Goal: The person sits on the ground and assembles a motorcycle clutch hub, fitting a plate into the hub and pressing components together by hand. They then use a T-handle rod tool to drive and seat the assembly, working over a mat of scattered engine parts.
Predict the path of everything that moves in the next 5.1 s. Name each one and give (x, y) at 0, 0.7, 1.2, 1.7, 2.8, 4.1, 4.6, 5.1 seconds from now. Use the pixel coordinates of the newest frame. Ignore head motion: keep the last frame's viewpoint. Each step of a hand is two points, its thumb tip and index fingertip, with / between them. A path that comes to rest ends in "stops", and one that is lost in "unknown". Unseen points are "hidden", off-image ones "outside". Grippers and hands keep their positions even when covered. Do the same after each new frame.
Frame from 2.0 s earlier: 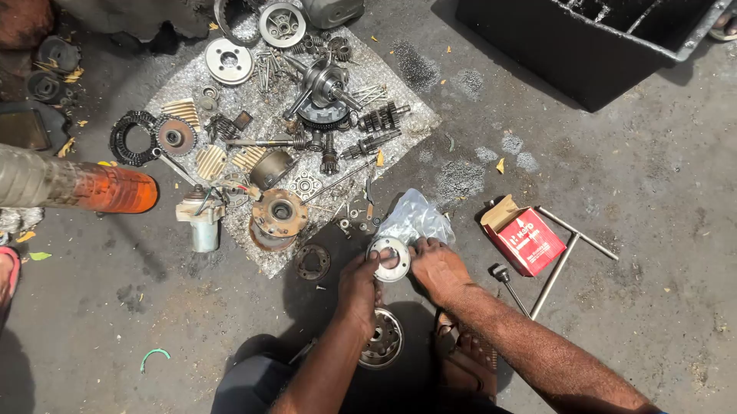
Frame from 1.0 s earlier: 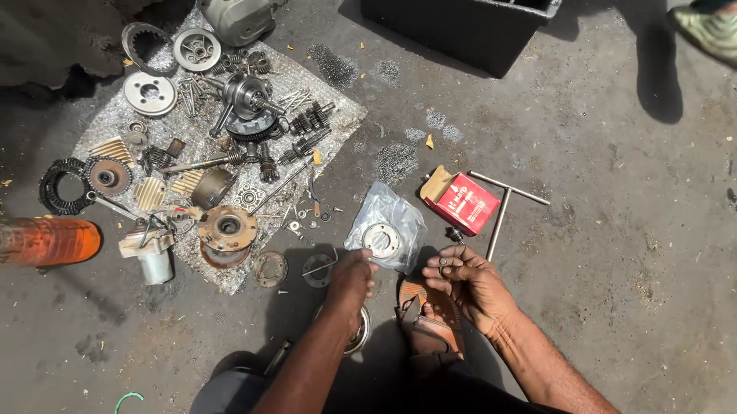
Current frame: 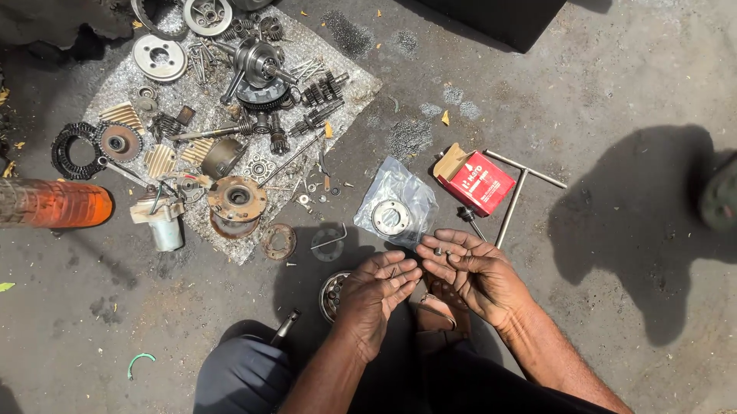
round silver clutch plate: (390, 217) (390, 217) (390, 217) (390, 217) (395, 222) (441, 304) stops
small metal spring piece: (439, 252) (436, 267) (421, 269) (417, 275) (445, 279) hidden hidden hidden
left hand: (399, 277)/(401, 256) (415, 279)/(420, 272) (413, 279)/(403, 249) (413, 284)/(406, 253) (386, 212)/(386, 195) (442, 317)/(430, 304) (435, 319)/(433, 294) (438, 319)/(437, 298)
right hand: (453, 255)/(438, 233) (446, 265)/(447, 261) (432, 267)/(425, 262) (428, 274)/(422, 268) (453, 281)/(445, 274) (451, 311)/(447, 312) (446, 307)/(444, 309) (444, 311)/(444, 311)

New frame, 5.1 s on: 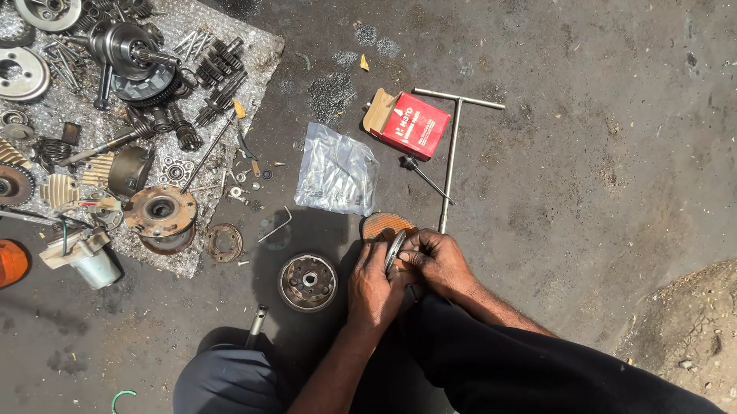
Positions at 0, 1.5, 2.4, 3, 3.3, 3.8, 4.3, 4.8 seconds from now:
round silver clutch plate: (395, 253) (389, 252) (388, 246) (389, 246) (387, 246) (388, 248) (386, 248) (382, 242)
thin rod tool with black knob: (423, 176) (425, 175) (443, 252) (424, 251) (426, 239) (421, 240) (426, 259) (422, 261)
left hand: (396, 267)/(391, 246) (397, 269)/(393, 250) (402, 265)/(390, 260) (404, 269)/(392, 260) (402, 269)/(393, 261) (403, 268)/(393, 258) (398, 267)/(390, 249) (392, 267)/(397, 248)
right hand: (404, 255)/(404, 254) (439, 188)/(438, 190) (421, 257)/(422, 250) (415, 260)/(411, 244) (410, 250)/(415, 245) (408, 252)/(408, 241) (408, 266)/(412, 256) (407, 268)/(408, 254)

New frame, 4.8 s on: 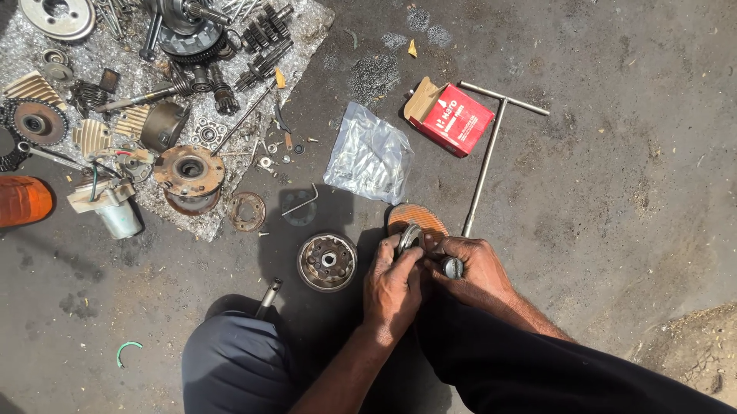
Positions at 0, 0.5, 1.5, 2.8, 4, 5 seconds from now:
thin rod tool with black knob: (449, 266) (448, 287) (433, 299) (427, 294) (421, 293) (412, 290)
right hand: (428, 270)/(429, 255) (436, 282)/(439, 259) (425, 264)/(424, 256) (421, 271)/(420, 258) (424, 268)/(414, 253) (412, 277)/(417, 255)

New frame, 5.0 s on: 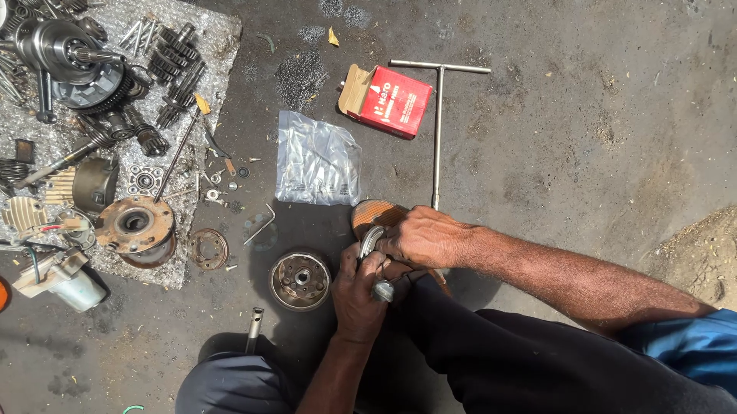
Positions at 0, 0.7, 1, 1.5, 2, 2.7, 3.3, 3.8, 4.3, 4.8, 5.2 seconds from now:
round silver clutch plate: (372, 243) (371, 242) (369, 242) (375, 243) (369, 244) (377, 230) (394, 223) (401, 210) (370, 246) (368, 245) (364, 252)
rusty round clutch hub: (301, 281) (301, 281) (301, 281) (301, 281) (301, 281) (301, 281) (303, 272) (324, 267) (350, 254) (344, 258) (341, 263)
thin rod tool with black knob: (383, 289) (383, 288) (383, 286) (416, 237) (371, 167) (357, 148) stops
left hand: (395, 265)/(381, 252) (387, 262)/(379, 252) (386, 261)/(378, 251) (379, 255)/(368, 239) (368, 252)/(348, 230) (373, 246)/(350, 219) (342, 291)/(300, 236) (279, 251)/(329, 224) (310, 230)/(360, 208) (314, 224)/(362, 203) (308, 228)/(366, 205)
right hand: (388, 273)/(391, 248) (390, 273)/(390, 250) (401, 249)/(382, 227) (400, 260)/(398, 242) (396, 149)/(396, 149) (396, 228)/(384, 215) (417, 208)/(402, 213) (419, 207)/(392, 198) (375, 291)/(370, 235) (369, 292)/(362, 224) (370, 301)/(361, 224)

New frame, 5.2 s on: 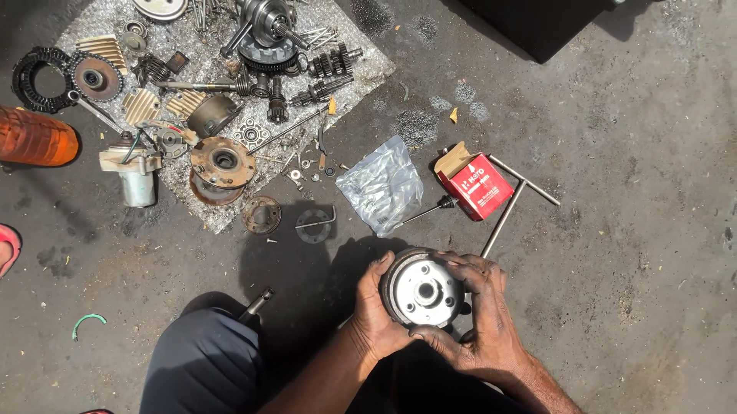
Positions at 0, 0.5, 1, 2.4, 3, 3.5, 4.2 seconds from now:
round silver clutch plate: (426, 292) (431, 287) (431, 288) (320, 316) (267, 329) (332, 309) (347, 308)
rusty round clutch hub: (420, 289) (425, 284) (426, 285) (304, 313) (238, 330) (304, 319) (324, 318)
small dark bolt: hidden hidden hidden hidden hidden (349, 282) (352, 308)
left hand: (384, 250)/(438, 256) (389, 243)/(441, 250) (389, 242)/(445, 249) (267, 275)/(347, 266) (207, 308)/(282, 279) (280, 276)/(337, 272) (293, 277)/(353, 268)
right hand: (414, 337)/(448, 266) (423, 328)/(459, 258) (420, 326)/(473, 263) (388, 224)/(392, 192) (335, 179)/(336, 169) (358, 276)/(349, 272) (364, 317)/(358, 294)

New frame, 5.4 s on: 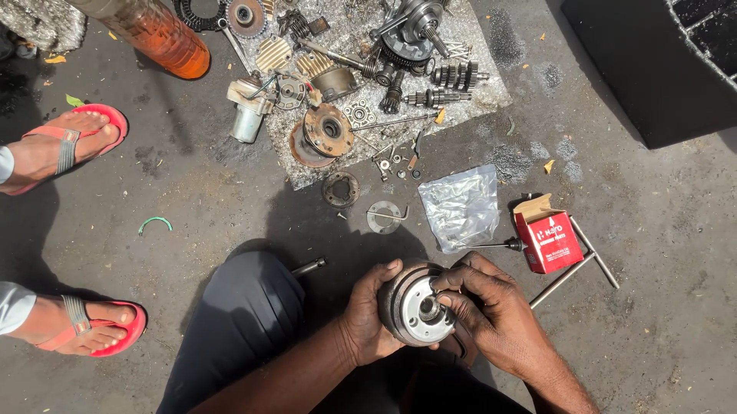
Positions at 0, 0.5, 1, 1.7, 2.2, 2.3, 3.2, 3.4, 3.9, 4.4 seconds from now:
round silver clutch plate: (428, 308) (421, 304) (421, 300) (417, 292) (412, 296) (413, 294) (297, 212) (309, 211) (329, 211) (335, 215)
rusty round clutch hub: (418, 304) (411, 304) (411, 300) (407, 291) (405, 293) (404, 292) (292, 214) (305, 213) (324, 213) (328, 217)
small dark bolt: (435, 296) (423, 288) (422, 274) (420, 269) hidden hidden hidden hidden hidden hidden
small dark bolt: hidden hidden hidden hidden hidden hidden hidden (379, 216) (351, 215) (352, 217)
left hand: (392, 258)/(441, 275) (384, 256)/(435, 275) (377, 256)/(432, 270) (373, 250)/(426, 263) (376, 249)/(426, 263) (375, 248)/(425, 262) (245, 204)/(296, 177) (257, 202)/(311, 179) (275, 201)/(327, 176) (281, 200)/(334, 180)
right hand: (441, 301)/(439, 292) (439, 306)/(428, 275) (447, 299)/(425, 263) (433, 285)/(425, 262) (410, 283)/(430, 268) (418, 283)/(435, 270) (383, 226)/(382, 217) (383, 220)/(384, 210) (359, 220)/(362, 214) (360, 226)/(360, 216)

